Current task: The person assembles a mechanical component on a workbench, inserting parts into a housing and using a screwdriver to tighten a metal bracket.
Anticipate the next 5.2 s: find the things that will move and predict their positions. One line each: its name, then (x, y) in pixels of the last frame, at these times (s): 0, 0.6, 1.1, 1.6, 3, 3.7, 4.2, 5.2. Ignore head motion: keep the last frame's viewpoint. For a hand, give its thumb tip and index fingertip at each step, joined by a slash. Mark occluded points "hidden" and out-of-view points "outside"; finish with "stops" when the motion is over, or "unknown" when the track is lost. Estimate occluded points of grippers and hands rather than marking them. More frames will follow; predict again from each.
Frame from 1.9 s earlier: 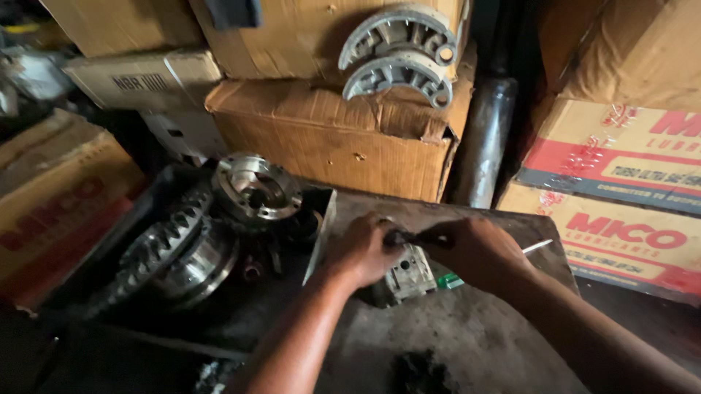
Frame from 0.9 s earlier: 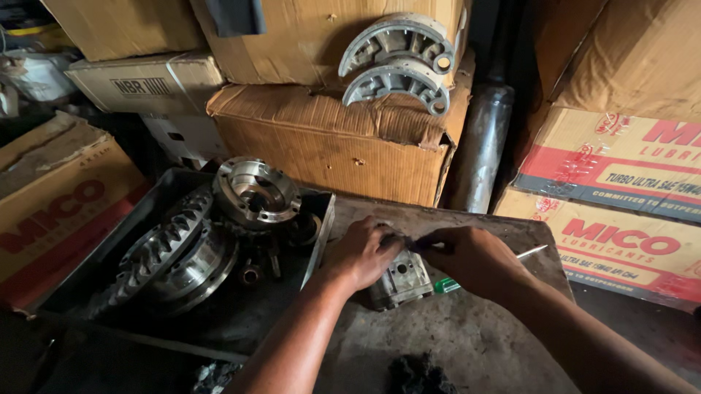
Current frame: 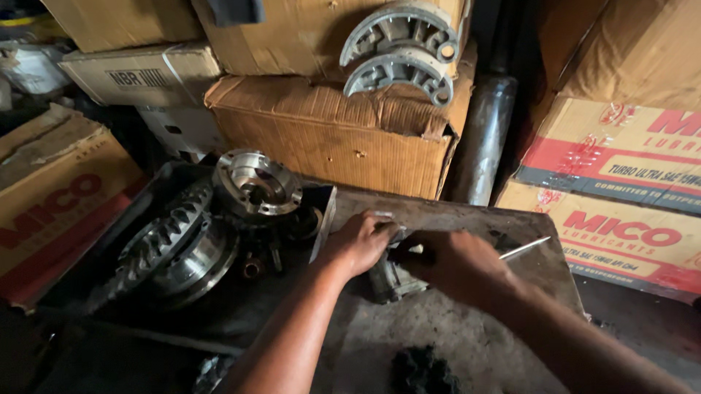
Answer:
flat dark metal scraper blade: (405, 255) (404, 264) (404, 259) (416, 272) (429, 284) (437, 278) (413, 287) (447, 277)
right hand: (404, 264)/(406, 247) (403, 272)/(413, 259) (408, 262)/(403, 258) (415, 274)/(408, 260) (431, 280)/(434, 279) (453, 271)/(447, 274) (423, 279)/(420, 278) (458, 265)/(460, 269)

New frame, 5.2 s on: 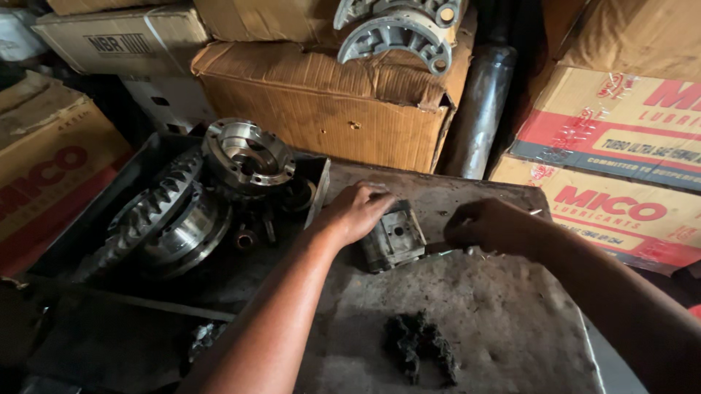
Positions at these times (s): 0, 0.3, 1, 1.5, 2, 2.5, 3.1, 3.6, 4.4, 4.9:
gray metal gear pump housing: (392, 238) (401, 239) (399, 223) (405, 213) (399, 232) (408, 229) (369, 221) (375, 208) (387, 219) (395, 226)
flat dark metal scraper blade: (441, 247) (461, 212) hidden hidden hidden hidden (420, 186) (405, 203) (403, 201) (432, 195)
left hand: (396, 195)/(393, 190) (410, 256)/(400, 174) (401, 259)/(380, 182) (405, 252)/(380, 186) (400, 210)/(366, 218) (419, 210)/(392, 181) (376, 239)/(351, 186) (387, 220)/(363, 167) (393, 240)/(383, 177) (400, 257)/(386, 180)
right hand: (454, 236)/(455, 240) (464, 207)/(469, 207) (432, 225)/(426, 208) (430, 208)/(431, 227) (416, 196)/(422, 230) (417, 199)/(420, 225) (430, 193)/(424, 177) (406, 213)/(410, 204) (417, 208)/(406, 199) (419, 192)/(430, 186)

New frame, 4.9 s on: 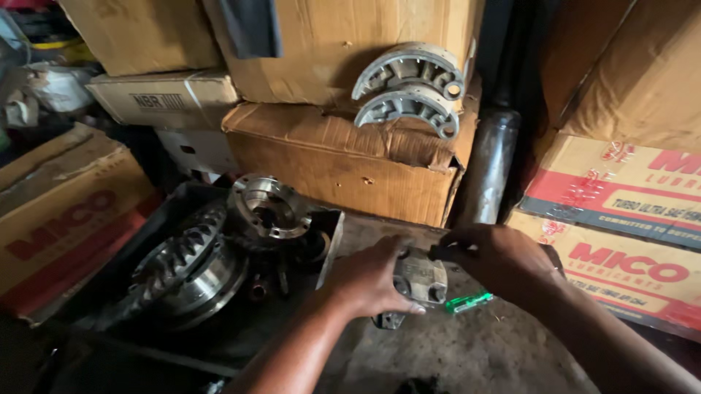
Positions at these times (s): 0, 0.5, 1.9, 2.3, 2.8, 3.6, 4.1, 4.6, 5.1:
gray metal gear pump housing: (414, 283) (413, 282) (407, 272) (408, 276) (410, 278) (411, 279) (405, 278) (403, 278) (395, 285)
flat dark metal scraper blade: (449, 253) (446, 257) (430, 244) (430, 245) (430, 247) (431, 250) (427, 257) (423, 263) (420, 264)
left hand: (418, 315)/(403, 237) (416, 310)/(401, 232) (416, 292)/(396, 229) (410, 295)/(397, 238) (411, 297)/(397, 231) (417, 296)/(404, 226) (418, 295)/(396, 228) (409, 301)/(395, 229) (411, 310)/(409, 249)
right hand: (437, 250)/(447, 243) (447, 261)/(441, 252) (433, 251)/(437, 238) (433, 254)/(439, 244) (430, 255)/(434, 247) (432, 260)/(433, 250) (421, 262)/(426, 256) (435, 274)/(430, 264) (423, 281)/(406, 268)

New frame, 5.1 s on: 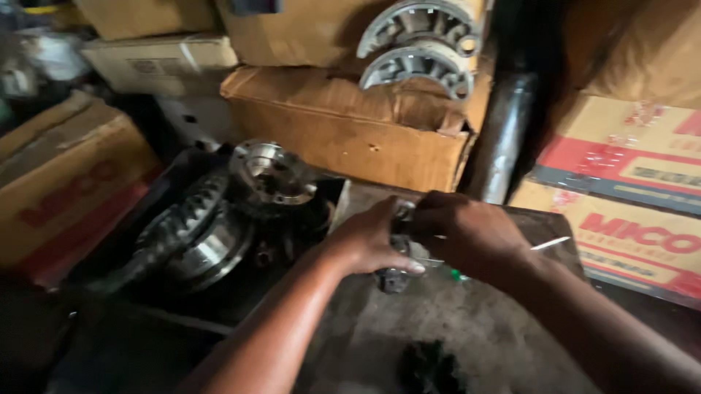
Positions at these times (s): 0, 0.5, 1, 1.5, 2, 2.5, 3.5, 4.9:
flat dark metal scraper blade: (425, 228) (421, 228) (411, 234) hidden hidden hidden hidden (485, 322)
black greasy rag: (432, 368) (432, 368) (432, 368) (432, 368) (432, 368) (432, 368) (432, 368) (433, 229)
left hand: (415, 274)/(414, 214) (416, 267)/(395, 194) (416, 258)/(394, 200) (418, 253)/(397, 194) (424, 259)/(397, 197) (419, 265)/(404, 201) (413, 270)/(394, 200) (410, 265)/(399, 199)
right hand: (428, 244)/(410, 231) (424, 233)/(424, 220) (423, 236)/(423, 231) (407, 231)/(418, 228) (420, 238)/(427, 229) (420, 232)/(418, 238) (426, 235)/(425, 235) (426, 228)/(421, 213)

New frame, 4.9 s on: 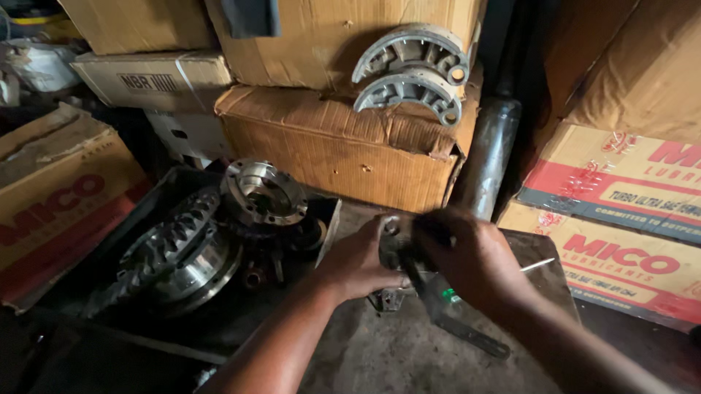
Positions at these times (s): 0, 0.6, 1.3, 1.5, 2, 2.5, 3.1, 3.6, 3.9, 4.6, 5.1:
gray metal gear pump housing: (394, 263) (400, 257) (398, 266) (393, 264) (397, 267) (400, 272) (397, 266) (402, 270) (398, 281) (404, 282) (425, 289)
black greasy rag: (429, 252) (426, 300) (451, 258) (424, 250) (431, 259) (426, 253) (424, 243) (426, 248) (403, 250) (414, 250) (435, 255)
left hand: (402, 284)/(391, 218) (399, 276)/(381, 217) (398, 278)/(376, 214) (401, 278)/(382, 216) (402, 272)/(373, 198) (409, 276)/(379, 210) (406, 277)/(379, 205) (406, 279)/(389, 215) (408, 279)/(394, 225) (408, 284)/(397, 218) (417, 305)/(411, 227)
right hand: (419, 248)/(413, 233) (426, 285)/(417, 281) (450, 250)/(446, 243) (423, 261)/(417, 238) (429, 261)/(425, 247) (420, 256)/(438, 244) (424, 251)/(415, 224) (436, 242)/(420, 220) (416, 257)/(408, 240) (424, 250)/(416, 232) (436, 255)/(428, 246)

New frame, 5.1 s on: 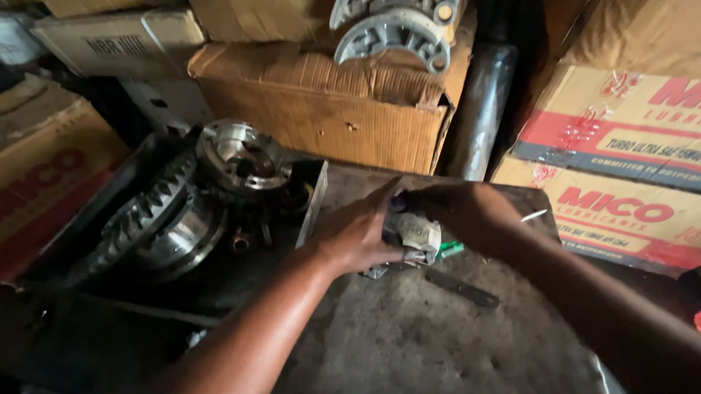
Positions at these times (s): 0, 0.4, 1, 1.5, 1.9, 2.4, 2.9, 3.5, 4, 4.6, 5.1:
gray metal gear pump housing: (410, 239) (406, 237) (418, 252) (408, 254) (415, 259) (418, 256) (404, 240) (412, 240) stops
black greasy rag: (418, 202) (424, 199) (433, 229) (451, 224) (417, 218) (441, 224) (437, 227) (390, 164) (435, 154) (449, 171) (438, 160)
left hand: (404, 256)/(396, 179) (411, 253)/(397, 188) (425, 264)/(418, 208) (397, 274)/(389, 196) (413, 275)/(392, 207) (419, 269)/(400, 211) (394, 280)/(388, 193) (390, 171)/(387, 159) (388, 113)/(424, 127) (417, 136)/(431, 135) (431, 151)/(452, 130)
right hand: (422, 206)/(415, 198) (416, 205)/(414, 199) (430, 236)/(440, 220) (444, 218)/(444, 219) (431, 226)/(424, 217) (433, 219)/(438, 232) (432, 226)/(435, 223) (426, 186)/(408, 175) (450, 156)/(449, 137) (452, 151)/(450, 150) (460, 139)/(435, 138)

